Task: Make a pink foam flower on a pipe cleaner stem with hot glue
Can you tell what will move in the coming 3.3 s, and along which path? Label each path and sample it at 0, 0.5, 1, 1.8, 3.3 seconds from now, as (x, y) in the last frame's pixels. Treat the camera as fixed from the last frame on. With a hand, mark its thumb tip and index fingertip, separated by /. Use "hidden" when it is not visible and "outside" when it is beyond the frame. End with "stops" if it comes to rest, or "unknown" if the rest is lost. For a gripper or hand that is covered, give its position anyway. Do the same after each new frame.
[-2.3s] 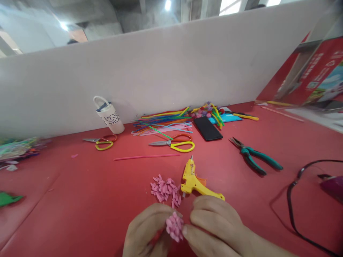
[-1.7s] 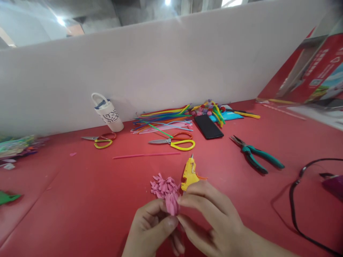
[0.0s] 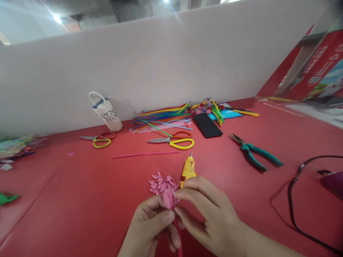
pink foam flower on pipe cleaner stem: (169, 201) (169, 201) (169, 201) (169, 201) (148, 181)
left hand: (177, 211)/(176, 211) (178, 212)/(176, 213) (178, 211)/(177, 212) (177, 212)/(176, 213) (153, 188)/(154, 194)

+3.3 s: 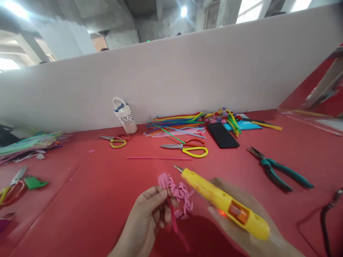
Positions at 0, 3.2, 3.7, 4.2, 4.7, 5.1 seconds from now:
pink foam flower on pipe cleaner stem: (164, 183) (166, 183) (161, 179) (165, 181) (168, 183) (180, 195)
yellow hot glue gun: hidden hidden (205, 187) (207, 178) stops
left hand: (168, 191)/(170, 198) (168, 190)/(170, 198) (162, 187)/(165, 193) (165, 189)/(169, 194) (168, 192)/(171, 199) (179, 204)/(183, 211)

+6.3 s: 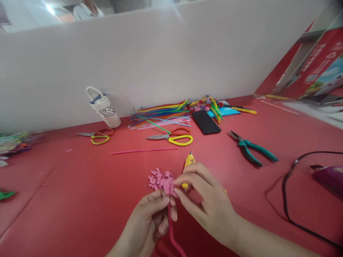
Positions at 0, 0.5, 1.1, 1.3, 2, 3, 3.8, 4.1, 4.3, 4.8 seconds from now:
right hand: (180, 188)/(175, 188) (179, 191)/(171, 187) (180, 192)/(172, 186) (182, 192)/(176, 188) (180, 194)/(174, 192) (180, 194)/(173, 191) (179, 194)/(173, 191) (179, 194)/(173, 191) (181, 195)/(174, 192) (184, 185)/(177, 182)

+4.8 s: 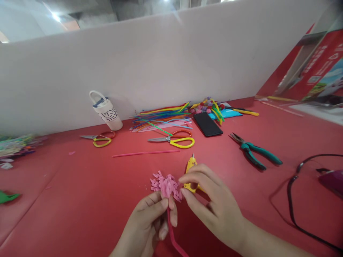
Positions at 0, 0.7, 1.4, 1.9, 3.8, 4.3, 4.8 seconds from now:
pink foam flower on pipe cleaner stem: (168, 191) (164, 186) (152, 181) (155, 186) (150, 182) (149, 183) (143, 179)
yellow hot glue gun: (191, 169) (192, 178) (180, 174) (178, 173) hidden hidden hidden
left hand: (171, 198)/(172, 208) (164, 195)/(168, 200) (163, 190)/(161, 193) (167, 191)/(168, 201) (152, 190)/(159, 205) (152, 189)/(156, 206) (147, 185)/(152, 198)
right hand: (187, 188)/(179, 186) (206, 183)/(199, 179) (198, 185)/(186, 172) (186, 185)/(182, 174) unknown

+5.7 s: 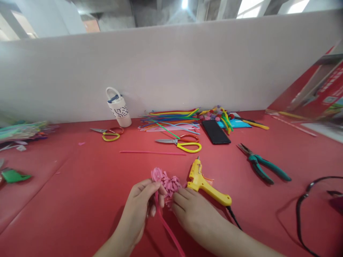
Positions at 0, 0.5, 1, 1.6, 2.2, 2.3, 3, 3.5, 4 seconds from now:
pink foam flower on pipe cleaner stem: (157, 176) (163, 181) (174, 193) (177, 196) (176, 196) (176, 196) (177, 198) stops
small pink foam petal: hidden (179, 191) (182, 197) (180, 198) hidden hidden hidden hidden hidden
left hand: (159, 183)/(164, 196) (165, 188)/(171, 203) (176, 202)/(183, 218) (180, 205)/(184, 224) (178, 203)/(181, 223) (179, 204)/(181, 225) (179, 207)/(181, 225) (181, 209)/(181, 229) (181, 209)/(180, 229)
right hand: (175, 210)/(175, 214) (189, 195)/(176, 194) (189, 192)/(187, 198) (188, 195)/(187, 201) (187, 201)/(181, 197) (187, 201)/(181, 197) (191, 205)/(185, 200) (189, 204)/(182, 198) (189, 205)/(183, 198)

